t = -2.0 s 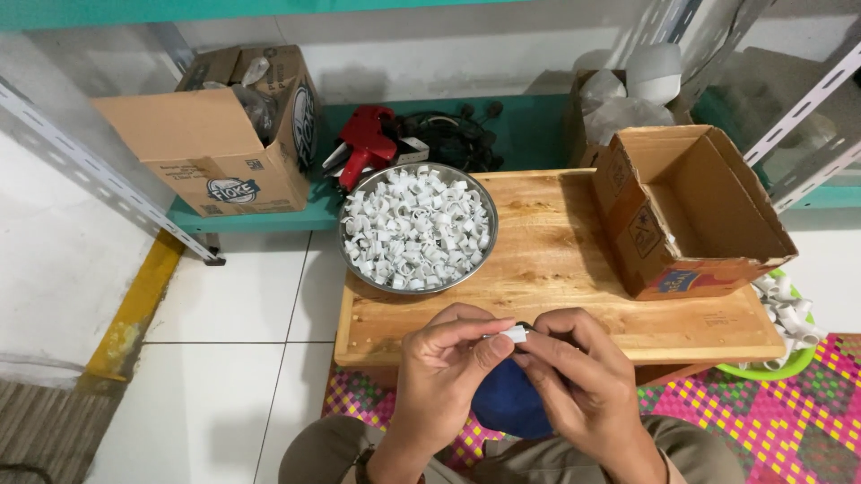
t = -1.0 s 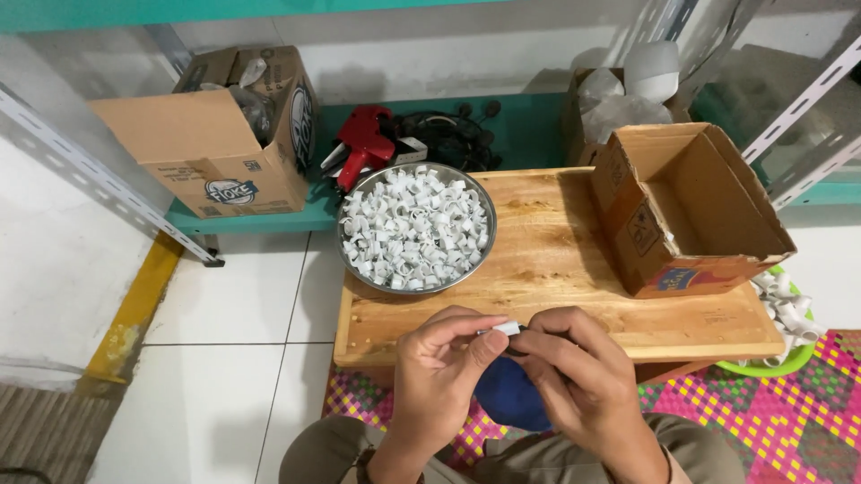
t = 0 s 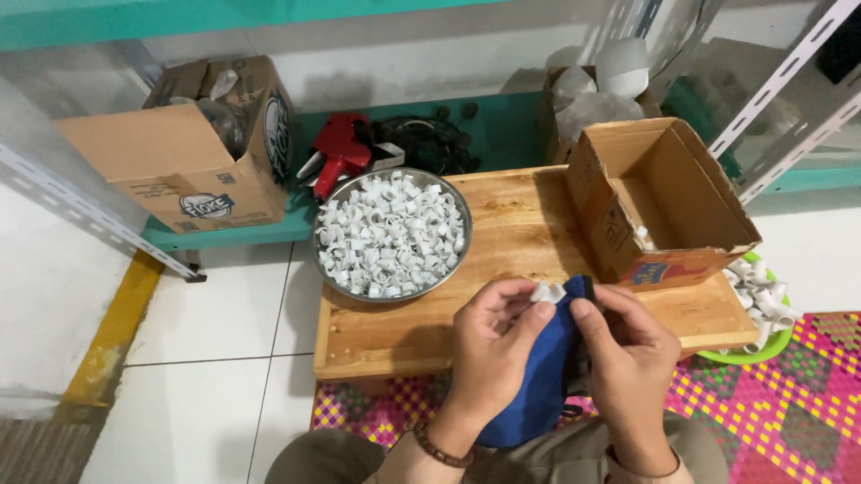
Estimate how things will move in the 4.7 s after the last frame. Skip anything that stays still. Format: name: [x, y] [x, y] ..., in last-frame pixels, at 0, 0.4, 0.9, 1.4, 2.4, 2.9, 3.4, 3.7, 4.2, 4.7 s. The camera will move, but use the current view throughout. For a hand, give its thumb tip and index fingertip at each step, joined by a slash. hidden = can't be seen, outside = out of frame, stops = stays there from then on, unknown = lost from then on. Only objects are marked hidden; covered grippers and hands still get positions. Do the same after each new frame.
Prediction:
blue cloth with black trim: [538, 376] [611, 338] [617, 343] [553, 348] [501, 363] [497, 363] [482, 366] [482, 358] [475, 364] [474, 367]
small white plastic clip: [546, 293] [648, 219] hidden hidden hidden hidden hidden hidden hidden hidden
small white plastic clip: hidden hidden hidden hidden hidden [407, 264] [451, 292] [452, 286] [447, 301] [454, 308]
left hand: [547, 312]/[540, 290] [647, 229]/[637, 219] [653, 240]/[655, 229] [425, 268]/[422, 263] [403, 264]/[401, 274] [406, 267]/[417, 267] [438, 293]/[447, 290] [436, 285]/[455, 278] [457, 312]/[463, 297] [466, 319]/[469, 301]
right hand: [580, 312]/[584, 295] [667, 243]/[678, 235] [679, 243]/[689, 234] [553, 282]/[551, 273] [470, 294]/[469, 282] [466, 291]/[465, 282] [471, 300]/[467, 283] [470, 299]/[474, 279] [480, 318]/[472, 301] [480, 326]/[481, 310]

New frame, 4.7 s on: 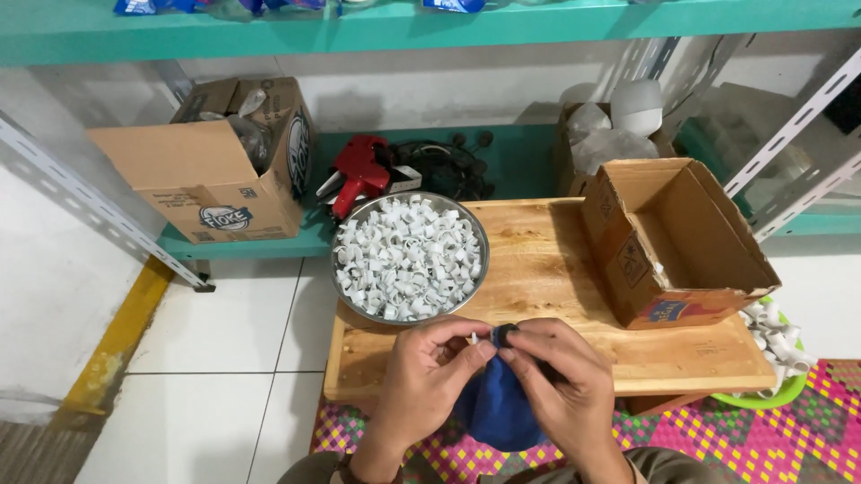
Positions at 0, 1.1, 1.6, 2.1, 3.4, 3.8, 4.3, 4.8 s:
blue cloth with black trim: [498, 401] [497, 407] [495, 409] [494, 408] [496, 415] stops
small white plastic clip: [479, 339] [488, 342] [485, 344] [486, 350] [491, 355] [493, 372] [494, 361] [493, 359]
left hand: [491, 351]/[494, 333] [495, 356]/[500, 341] [493, 358]/[493, 337] [494, 362]/[495, 347] [489, 370]/[491, 349] [495, 379]/[501, 364] [490, 375]/[497, 353] [495, 374]/[499, 354]
right hand: [504, 359]/[506, 342] [512, 374]/[512, 359] [512, 373]/[512, 357] [512, 368]/[510, 357] [515, 375]/[518, 359] [523, 385]/[520, 367] stops

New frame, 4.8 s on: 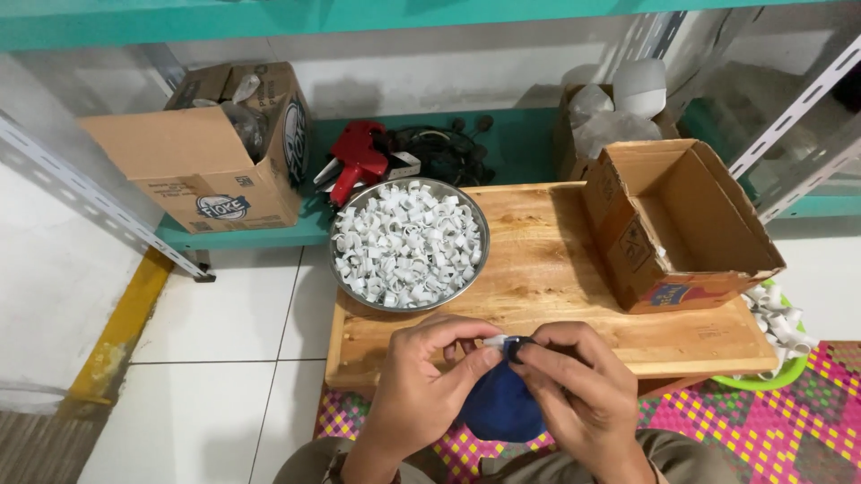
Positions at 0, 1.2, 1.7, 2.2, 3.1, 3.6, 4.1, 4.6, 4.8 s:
small white plastic clip: [495, 342] [494, 344] [501, 333] [503, 338] [493, 332] stops
right hand: [520, 369]/[520, 353] [522, 371]/[522, 352] [518, 364]/[528, 346] [523, 370]/[532, 347] [518, 367]/[524, 346] [519, 363]/[522, 343] [520, 360]/[524, 341] [509, 361]/[521, 331] [512, 347]/[518, 325]

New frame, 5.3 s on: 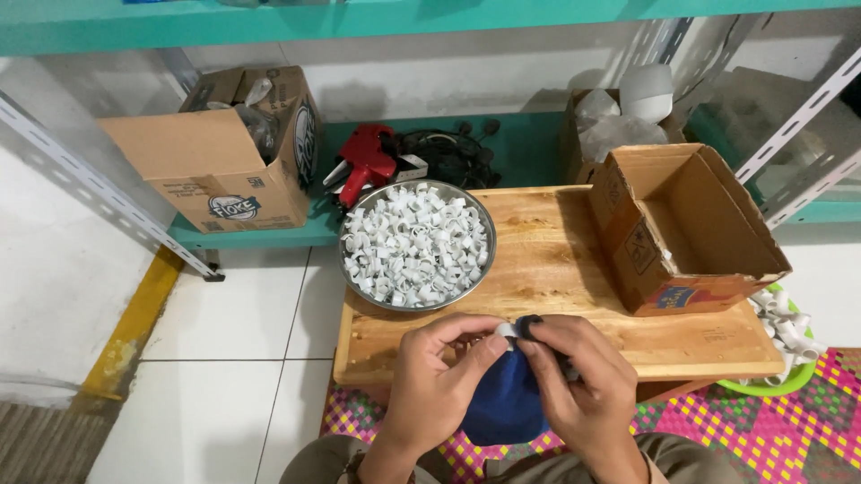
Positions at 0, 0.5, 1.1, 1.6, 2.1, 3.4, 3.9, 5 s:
blue cloth with black trim: [504, 397] [504, 398] [503, 402] [505, 403] [505, 402] [505, 398] [507, 398] [544, 384]
small white plastic clip: [506, 331] [513, 323] [515, 325] [522, 328] [519, 331] [519, 324] [510, 328] [557, 300]
left hand: [500, 348]/[505, 329] [510, 345]/[509, 320] [511, 346]/[512, 320] [515, 346]/[513, 326] [509, 346]/[512, 327] [507, 341]/[510, 324] [499, 341]/[505, 325] [551, 321]/[551, 298]
right hand: [524, 346]/[533, 332] [518, 375]/[517, 326] [519, 357]/[526, 334] [518, 360]/[522, 336] [524, 367]/[524, 347] [521, 360]/[519, 338] [522, 370]/[527, 353] [574, 331]/[582, 310]

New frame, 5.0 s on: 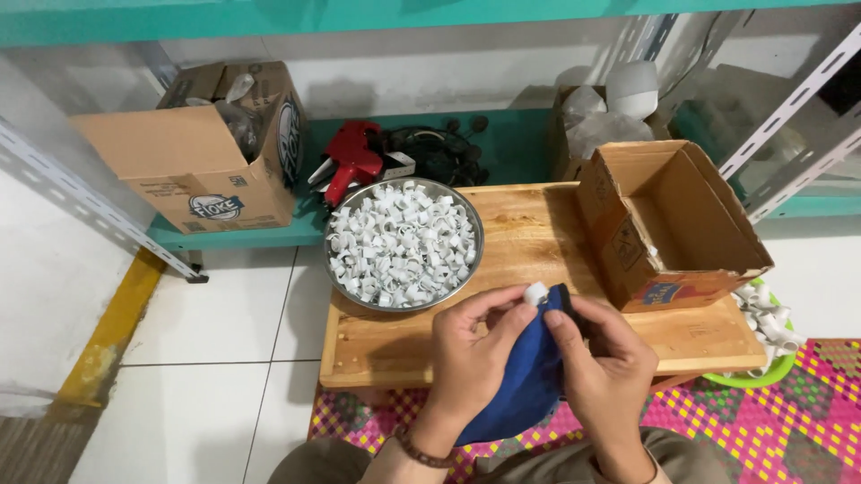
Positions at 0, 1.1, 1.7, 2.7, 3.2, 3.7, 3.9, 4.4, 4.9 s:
blue cloth with black trim: [525, 376] [621, 354] [520, 371] [488, 377] [485, 385] stops
small white plastic clip: hidden hidden hidden [464, 315] [479, 320] [485, 326] [488, 326] [484, 331] [485, 334]
left hand: [530, 314]/[530, 292] [646, 266]/[653, 254] [417, 290]/[412, 283] [453, 307]/[461, 294] [477, 331]/[482, 312] [481, 337]/[490, 320] [480, 339]/[485, 321] [483, 340]/[487, 326] [483, 342]/[486, 330]
right hand: [554, 323]/[562, 302] [664, 268]/[673, 257] [501, 303]/[504, 290] [491, 325]/[490, 307] [501, 340]/[503, 322] [507, 349]/[509, 331] [508, 350]/[510, 333] stops

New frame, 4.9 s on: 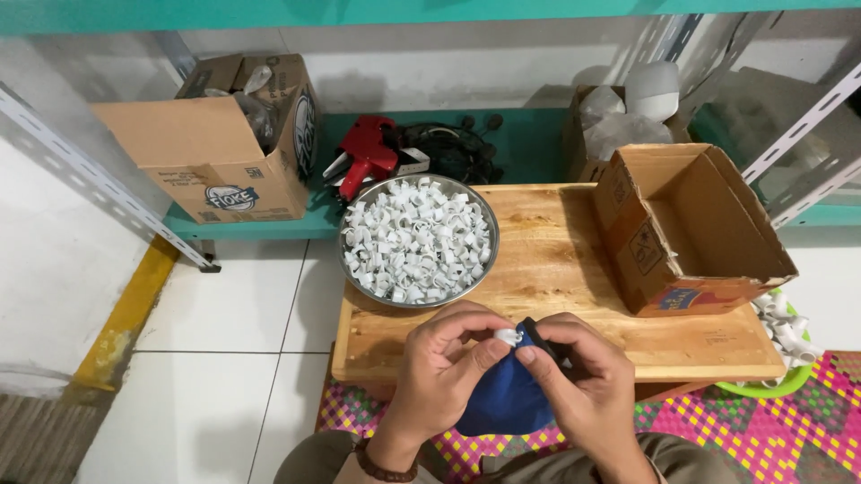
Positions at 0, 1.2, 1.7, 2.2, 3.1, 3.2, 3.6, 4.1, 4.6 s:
right hand: [522, 357]/[528, 340] [521, 367]/[527, 352] [528, 363]/[539, 344] [533, 365]/[538, 351] [528, 363]/[547, 349] [530, 364]/[549, 350] [531, 371]/[535, 354] [531, 369]/[542, 346] [533, 371]/[540, 348]

